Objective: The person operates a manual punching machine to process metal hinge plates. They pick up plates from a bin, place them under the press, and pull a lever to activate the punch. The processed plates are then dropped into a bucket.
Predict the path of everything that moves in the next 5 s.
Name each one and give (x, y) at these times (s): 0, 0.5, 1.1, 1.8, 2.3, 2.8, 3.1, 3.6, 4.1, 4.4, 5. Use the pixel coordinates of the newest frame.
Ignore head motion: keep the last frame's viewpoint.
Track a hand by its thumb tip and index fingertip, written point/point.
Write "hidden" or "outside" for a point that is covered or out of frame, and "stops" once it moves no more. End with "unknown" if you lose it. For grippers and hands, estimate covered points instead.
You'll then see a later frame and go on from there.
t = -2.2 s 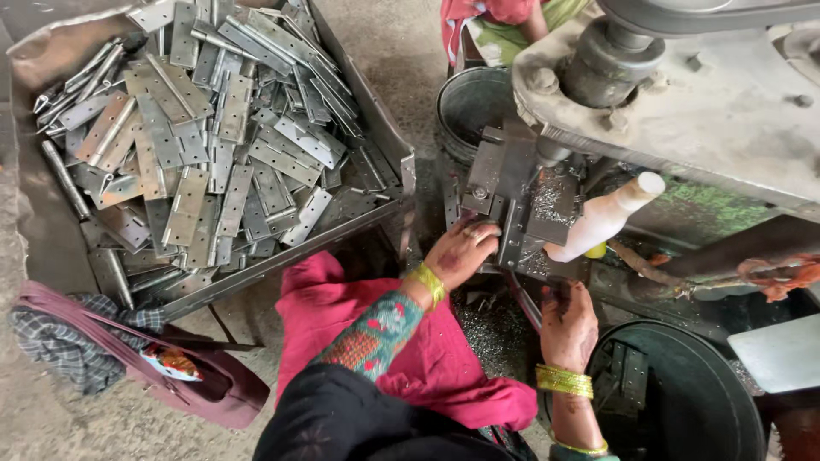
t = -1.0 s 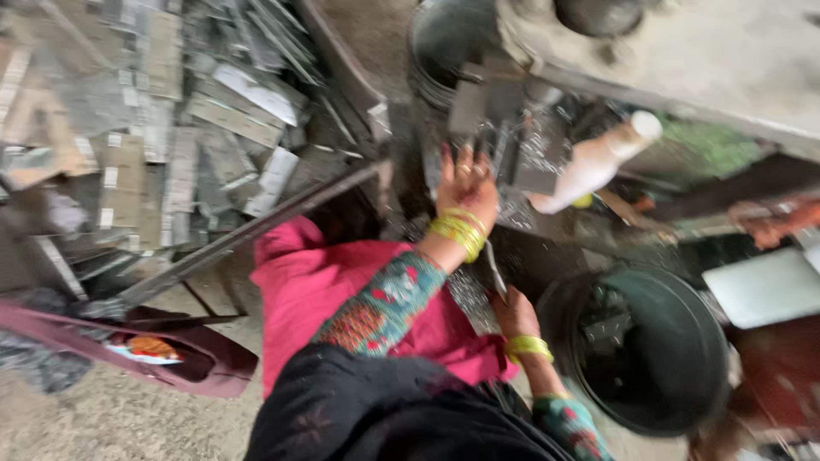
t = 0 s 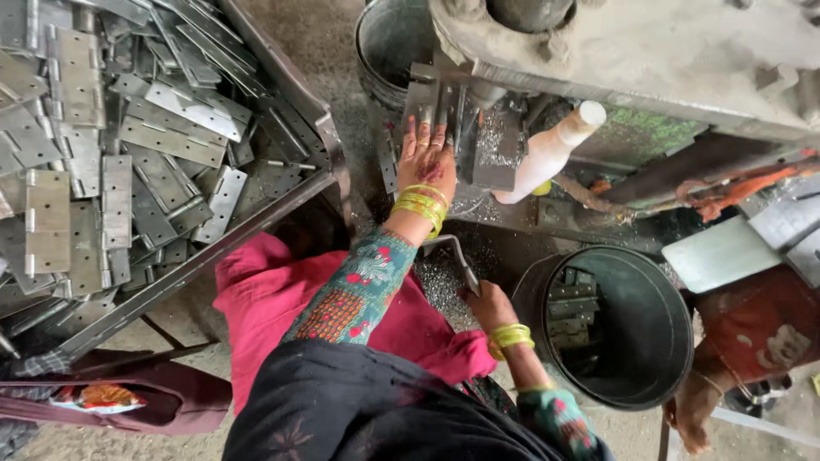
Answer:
bent metal lever handle: (466, 271) (470, 262) (482, 266) (478, 247) (475, 244) (481, 279) (484, 263) (474, 262) stops
dark steel hinge: (448, 118) (451, 101) (454, 105) (454, 105) (454, 105) (454, 105) hidden hidden hidden hidden hidden
folded steel hinge: (290, 132) (290, 132) (290, 132) (285, 158) (440, 152) (463, 150) (464, 145) (457, 126) (458, 131) (457, 126) (458, 123)
left hand: (448, 152)/(448, 138) (452, 128)/(438, 103) (317, 192)/(314, 181) (272, 170)/(268, 157) (446, 186)/(443, 161) (456, 182)/(459, 168) (455, 184)/(455, 167) (459, 182)/(459, 167) (452, 160)/(447, 152) (450, 166)/(444, 153) (445, 164)/(446, 152)
right hand: (462, 293)/(475, 299) (468, 283)/(480, 286) (501, 264)/(516, 253) (497, 235)/(510, 230) (491, 237)/(504, 219) (480, 285)/(492, 284) (482, 288)/(482, 285) (477, 279)/(484, 278) stops

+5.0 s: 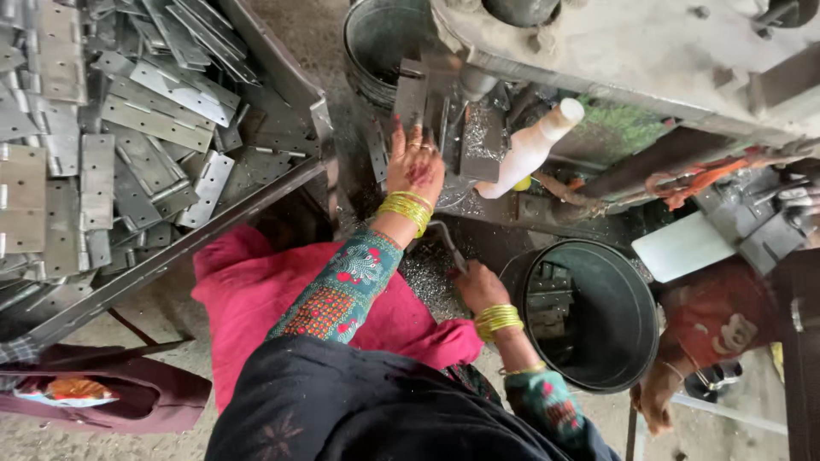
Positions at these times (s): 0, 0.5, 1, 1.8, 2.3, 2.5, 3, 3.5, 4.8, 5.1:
bent metal lever handle: (456, 256) (456, 257) (460, 257) (456, 257) (467, 243) (457, 241) (456, 237) (456, 254) (456, 256) (453, 267)
folded steel hinge: (437, 118) (435, 114) (437, 109) (437, 96) (462, 127) (440, 153) (431, 154) (436, 140) (440, 109) (441, 99)
left hand: (425, 158)/(426, 147) (430, 154)/(425, 148) (427, 147)/(426, 134) (436, 138)/(433, 121) (466, 153)/(471, 143) (437, 176)/(437, 164) (435, 181)/(428, 160) (431, 172)/(430, 154) (428, 150)/(432, 123) (434, 134)/(429, 106)
right hand: (460, 269)/(466, 267) (461, 273)/(469, 272) (459, 280)/(468, 283) (460, 269)/(485, 249) (481, 227)/(501, 211) (478, 240)/(502, 218) (469, 247)/(492, 224) (463, 277)/(475, 278) (456, 280)/(469, 278) (448, 286)/(461, 288)

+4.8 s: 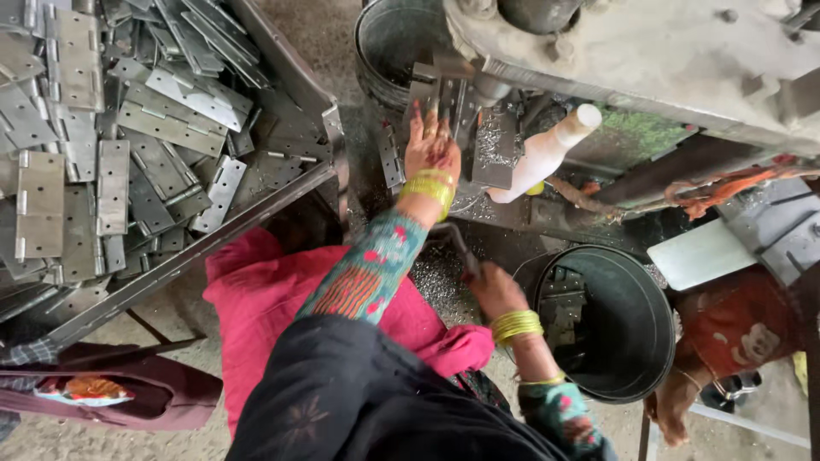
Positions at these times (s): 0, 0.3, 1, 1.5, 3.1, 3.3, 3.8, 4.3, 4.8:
bent metal lever handle: (466, 256) (463, 266) (482, 262) (470, 251) (462, 263) (467, 264) (464, 257) (466, 266) (468, 270)
shiny silver hinge: (197, 96) (197, 96) (218, 125) (230, 130) (446, 134) (449, 126) (450, 110) (454, 106) (461, 98)
left hand: (439, 150)/(444, 122) (446, 134)/(441, 106) (207, 126)/(208, 103) (259, 168)/(260, 158) (443, 148)/(446, 126) (448, 158)/(445, 141) (448, 149)/(446, 134) (442, 128)/(440, 115) (446, 125)/(443, 109)
right hand: (466, 280)/(479, 278) (458, 286)/(471, 288) (503, 246)/(518, 236) (492, 254)/(505, 233) (469, 282)/(479, 283) (464, 290)/(471, 290) (463, 283)/(472, 286) (466, 284)/(477, 287) (459, 291)/(472, 292)

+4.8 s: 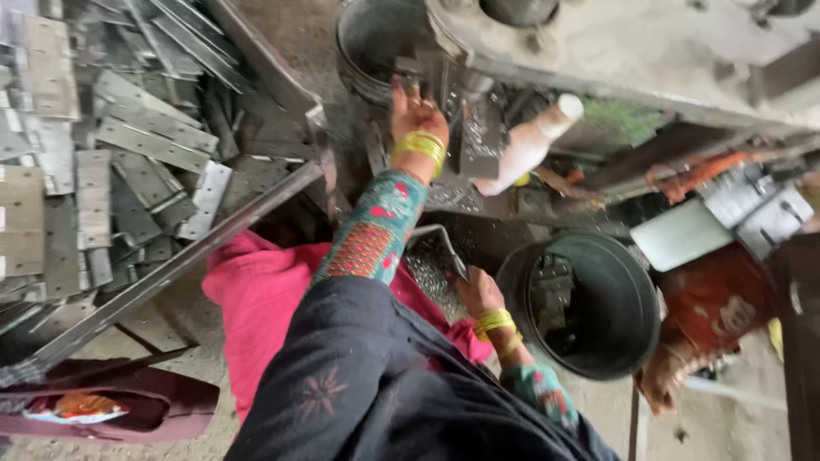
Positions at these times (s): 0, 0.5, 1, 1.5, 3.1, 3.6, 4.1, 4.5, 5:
bent metal lever handle: (456, 259) (461, 240) (456, 233) (452, 256) (453, 248) (448, 243) (459, 245) (462, 241) (491, 278)
shiny silver hinge: (437, 87) (442, 184) (431, 155) (427, 138) (429, 104) (413, 89) (414, 103) stops
dull beige steel hinge: (155, 138) (155, 138) (155, 138) (155, 138) (155, 138) (155, 138) (155, 138) (164, 120) (206, 125)
left hand: (424, 116)/(421, 99) (420, 196)/(427, 176) (438, 178)/(428, 161) (426, 171)/(426, 155) (426, 139)/(421, 128) (428, 124)/(425, 114) (207, 162)/(205, 157) (191, 127)/(203, 125) (203, 145)/(203, 117)
right hand: (448, 281)/(461, 280) (474, 227)/(500, 213) (470, 242)/(491, 218) (454, 277)/(466, 277) (457, 269)/(471, 273) (452, 267)/(467, 272) (466, 260)/(484, 252) (475, 254)/(488, 232) (413, 244)/(422, 216)

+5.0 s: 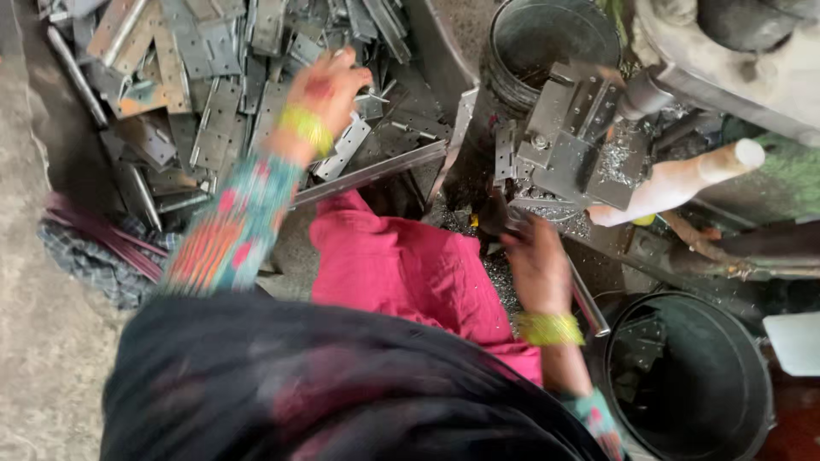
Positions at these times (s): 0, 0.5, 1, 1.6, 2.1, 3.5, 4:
bent metal lever handle: (583, 297) (544, 244) (542, 256) (527, 270) (535, 260) (528, 278) (556, 249)
dull beige steel hinge: (352, 83) (532, 145) (550, 145) (558, 128) (566, 101) (564, 107) (571, 190)
left hand: (344, 100)/(352, 75) (502, 174)/(522, 163) (539, 183)/(542, 166) (545, 163)/(542, 143) (549, 153)/(549, 140) (545, 126)/(544, 112) (543, 192)/(561, 179)
right hand: (510, 242)/(526, 217) (555, 239)/(581, 214) (538, 279)/(550, 275) (522, 285)/(534, 290) (530, 284)/(536, 288) (524, 292)/(535, 301) (571, 251)/(604, 235)

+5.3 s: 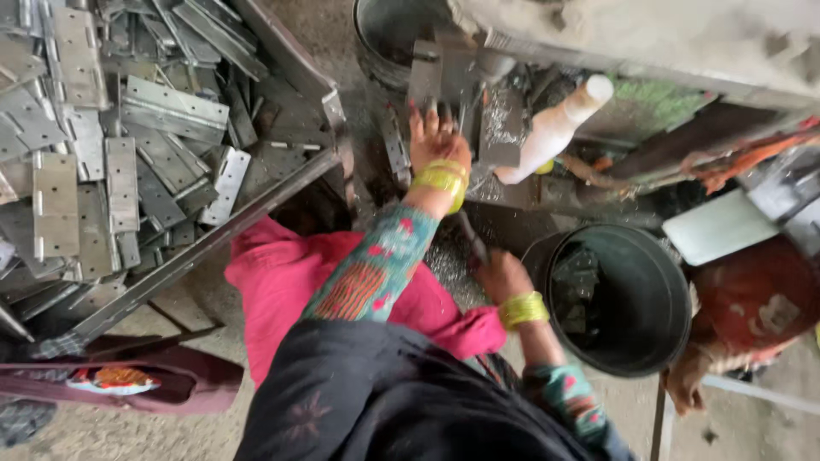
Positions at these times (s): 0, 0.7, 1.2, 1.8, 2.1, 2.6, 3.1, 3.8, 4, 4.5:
bent metal lever handle: (473, 238) (479, 239) (476, 229) (473, 233) (474, 242) (484, 252) (487, 247) (482, 238) stops
dull beige steel hinge: (454, 115) (455, 102) (454, 87) (448, 95) (455, 75) (456, 78) (446, 95) stops
narrow silver hinge: (224, 186) (224, 186) (224, 186) (224, 186) (224, 186) (224, 186) (223, 162) (218, 139) (220, 120) (233, 129)
left hand: (422, 101)/(429, 81) (454, 137)/(446, 120) (442, 136)/(438, 126) (445, 139)/(442, 140) (449, 115)/(451, 87) (465, 139)/(463, 113) (253, 159)/(241, 143) (244, 155)/(242, 152) (238, 147)/(235, 142) (256, 155)/(235, 146)
right hand: (474, 261)/(487, 262) (480, 250)/(492, 251) (478, 247)/(487, 249) (479, 258)/(493, 260) (471, 257)/(484, 260) (473, 274)/(486, 275) (508, 233)/(526, 214) (503, 230)/(513, 217) stops

